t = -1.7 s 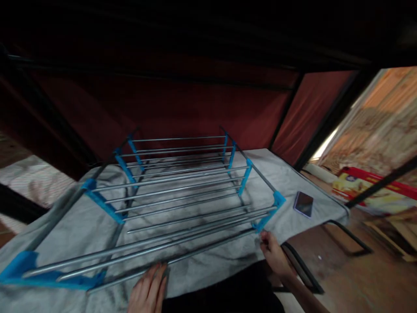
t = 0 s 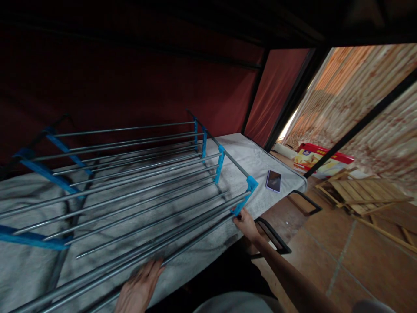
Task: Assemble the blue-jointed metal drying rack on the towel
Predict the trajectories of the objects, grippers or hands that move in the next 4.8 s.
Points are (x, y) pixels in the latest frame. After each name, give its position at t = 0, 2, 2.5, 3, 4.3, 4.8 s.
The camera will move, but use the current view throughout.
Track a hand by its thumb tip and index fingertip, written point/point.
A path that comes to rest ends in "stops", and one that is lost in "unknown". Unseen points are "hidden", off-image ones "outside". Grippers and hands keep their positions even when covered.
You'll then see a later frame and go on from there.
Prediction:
metal drying rack with blue joints: (143, 193) (162, 191) (159, 191) (154, 194) (141, 194) (142, 195)
silver metal rod: (177, 251) hidden hidden (154, 273) (152, 262) (151, 262)
left hand: (160, 273)/(164, 263) outside outside outside outside outside

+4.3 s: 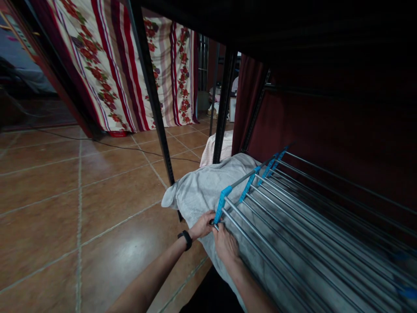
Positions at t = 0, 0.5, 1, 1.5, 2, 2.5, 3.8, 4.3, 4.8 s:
metal drying rack with blue joints: (306, 224) (305, 226) (306, 227) (305, 229) (307, 231) (310, 238) (318, 244) (321, 248) (298, 226)
silver metal rod: (264, 273) (263, 272) (261, 277) (261, 282) (260, 284) (259, 282) (263, 292) stops
left hand: (216, 227)/(222, 224) (215, 227)/(217, 227) (216, 228)/(216, 228) (218, 228)/(218, 230) (217, 229)/(216, 229) (222, 228)/(218, 229) (219, 228)/(217, 228) (223, 237)/(222, 230) unknown
right hand: (217, 230)/(216, 228) (219, 229)/(217, 228) (219, 231)/(217, 229) (220, 231)/(217, 229) (219, 232)/(216, 229) (221, 232)/(217, 227) (232, 257)/(227, 237) unknown

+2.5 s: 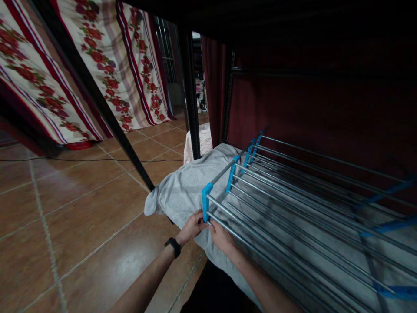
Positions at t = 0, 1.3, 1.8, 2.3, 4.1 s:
metal drying rack with blue joints: (290, 212) (297, 216) (299, 219) (280, 203) (288, 202)
silver metal rod: (254, 261) (258, 269) (259, 269) (259, 269) hidden
left hand: (210, 223)/(207, 225) (208, 224)/(206, 224) (211, 232)/(211, 226) unknown
right hand: (210, 227)/(206, 223) (223, 248)/(216, 231) unknown

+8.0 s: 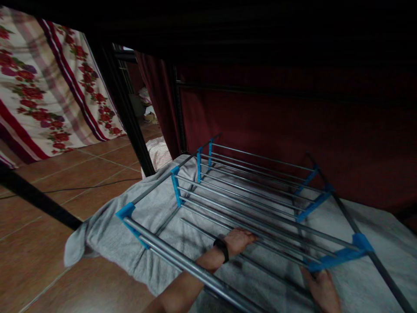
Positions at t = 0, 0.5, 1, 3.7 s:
metal drying rack with blue joints: (244, 213) (244, 213) (234, 208) (242, 213)
left hand: (254, 245)/(259, 243) (252, 243)/(258, 241) (248, 239)/(257, 239) (194, 240)/(207, 229)

